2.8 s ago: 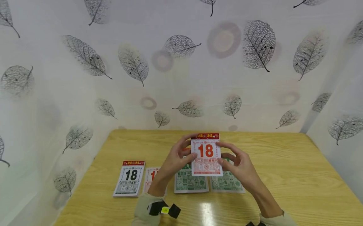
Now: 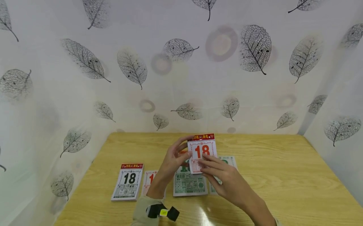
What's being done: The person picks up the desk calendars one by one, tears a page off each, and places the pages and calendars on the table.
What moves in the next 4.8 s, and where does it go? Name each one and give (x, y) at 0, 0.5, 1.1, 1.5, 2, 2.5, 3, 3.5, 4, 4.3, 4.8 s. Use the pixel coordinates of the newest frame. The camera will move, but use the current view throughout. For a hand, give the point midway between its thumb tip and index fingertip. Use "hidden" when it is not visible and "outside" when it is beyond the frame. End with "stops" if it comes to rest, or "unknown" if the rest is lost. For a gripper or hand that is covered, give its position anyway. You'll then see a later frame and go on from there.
small red tear-off calendar: (202, 154) (205, 155) (207, 157) (208, 159) (210, 161) (210, 161) (212, 164) (213, 165) (214, 166) stops
calendar page with red 18: (202, 156) (205, 156) (207, 158) (208, 155) (210, 156) (211, 155) (214, 156) (217, 156) (221, 155) (223, 154) (226, 154)
left hand: (191, 144) (194, 145) (196, 146) (197, 146) (199, 147) (199, 146) (202, 148) (203, 150) (205, 150) stops
right hand: (201, 173) (205, 173) (207, 176) (211, 168) (218, 160) (213, 167) (214, 162) (221, 154) (226, 151) (228, 150) (233, 149)

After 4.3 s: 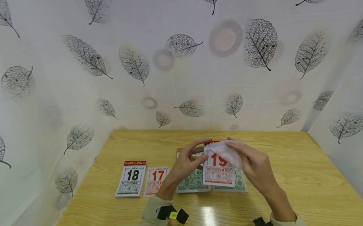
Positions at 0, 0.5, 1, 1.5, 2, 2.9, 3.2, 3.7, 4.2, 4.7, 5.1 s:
calendar page with red 18: (227, 152) (230, 152) (232, 151) (235, 150) (239, 150) (246, 150) (248, 148) (250, 148) (256, 145) (267, 144) (273, 143)
right hand: (232, 148) (237, 147) (239, 146) (240, 146) (246, 143) (251, 142) (255, 141) (258, 140) (265, 140) (278, 138) (284, 141)

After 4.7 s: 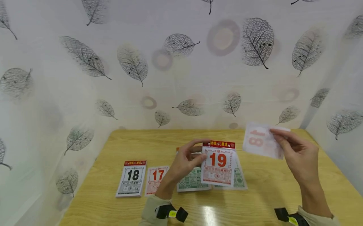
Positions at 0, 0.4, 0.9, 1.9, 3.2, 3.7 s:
small red tear-off calendar: (218, 163) (217, 161) (218, 157) (250, 166) (265, 173) (264, 172)
calendar page with red 18: (265, 141) (271, 140) (272, 156) (282, 163) (286, 167) (288, 171)
left hand: (207, 148) (207, 147) (209, 146) (240, 154) (254, 162) (254, 165)
right hand: (276, 135) (282, 138) (285, 149) (292, 155) (293, 174) (290, 184)

